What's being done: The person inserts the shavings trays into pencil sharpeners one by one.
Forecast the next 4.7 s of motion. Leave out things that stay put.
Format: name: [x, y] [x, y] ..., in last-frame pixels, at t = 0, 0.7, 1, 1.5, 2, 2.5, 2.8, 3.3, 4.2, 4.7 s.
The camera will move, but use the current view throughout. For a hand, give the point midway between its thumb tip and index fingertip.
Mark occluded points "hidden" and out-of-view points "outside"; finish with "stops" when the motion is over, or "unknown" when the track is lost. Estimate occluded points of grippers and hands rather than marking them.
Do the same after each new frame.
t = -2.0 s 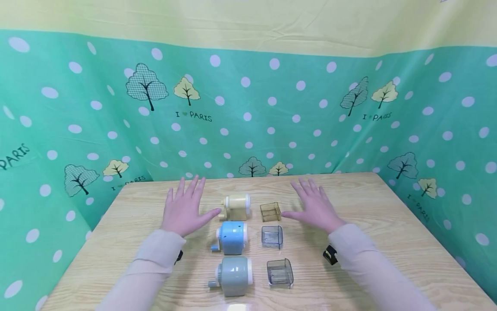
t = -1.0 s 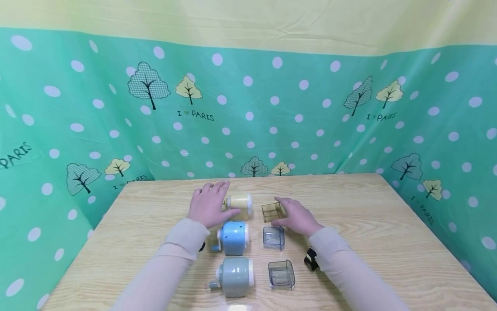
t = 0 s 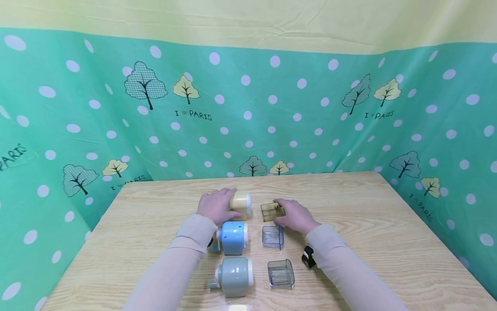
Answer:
transparent amber shavings tray: [272, 212] [270, 211] [270, 211] [266, 210] [262, 210] [258, 210] stops
right hand: [271, 211] [272, 212] [271, 213] [268, 213] [264, 213] [260, 213] [257, 213] stops

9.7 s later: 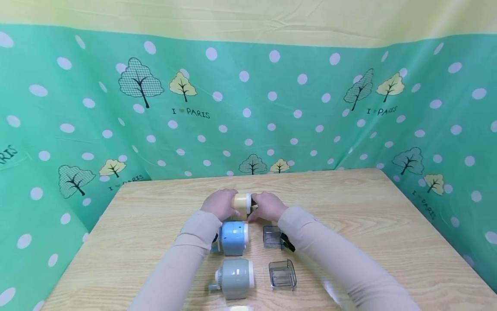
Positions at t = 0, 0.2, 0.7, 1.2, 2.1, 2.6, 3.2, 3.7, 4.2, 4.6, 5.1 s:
left hand: [236, 206] [236, 206] [236, 207] [236, 207] [235, 202] [235, 201] [240, 201] [240, 209] [240, 215] [242, 225] [242, 229]
right hand: [245, 214] [245, 213] [245, 214] [244, 214] [246, 214] [254, 208] [256, 207] [255, 218] [261, 231] [267, 237] [274, 240]

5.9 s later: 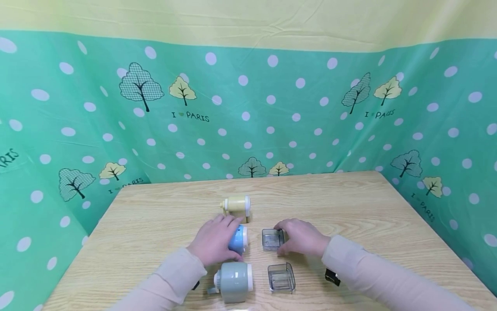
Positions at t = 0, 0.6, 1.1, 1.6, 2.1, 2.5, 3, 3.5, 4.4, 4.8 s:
transparent blue-grey shavings tray: [273, 239] [273, 239] [273, 239] [272, 239] [272, 239] [269, 240] [266, 241] [262, 241] [258, 242] [256, 242]
right hand: [274, 244] [274, 244] [273, 244] [273, 245] [272, 244] [269, 245] [266, 246] [262, 245] [258, 247] [256, 246]

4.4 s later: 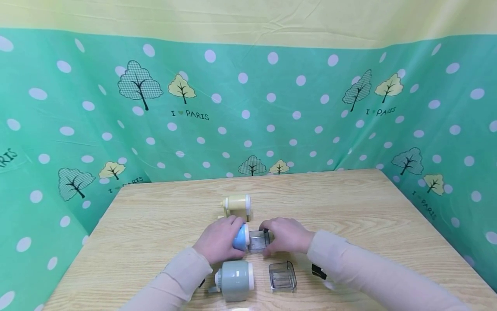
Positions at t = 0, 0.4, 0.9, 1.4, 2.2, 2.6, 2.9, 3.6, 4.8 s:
right hand: [258, 246] [257, 245] [255, 245] [253, 246] [250, 246] [249, 246] stops

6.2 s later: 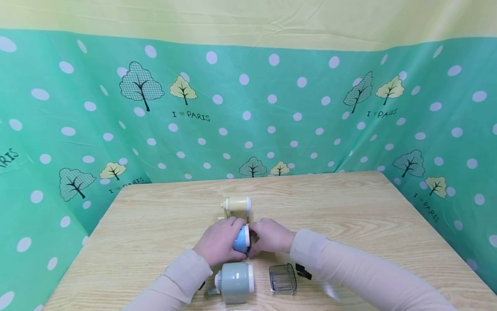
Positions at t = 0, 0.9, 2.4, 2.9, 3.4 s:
right hand: [244, 250] [242, 249] [244, 242] [252, 233] [262, 244]

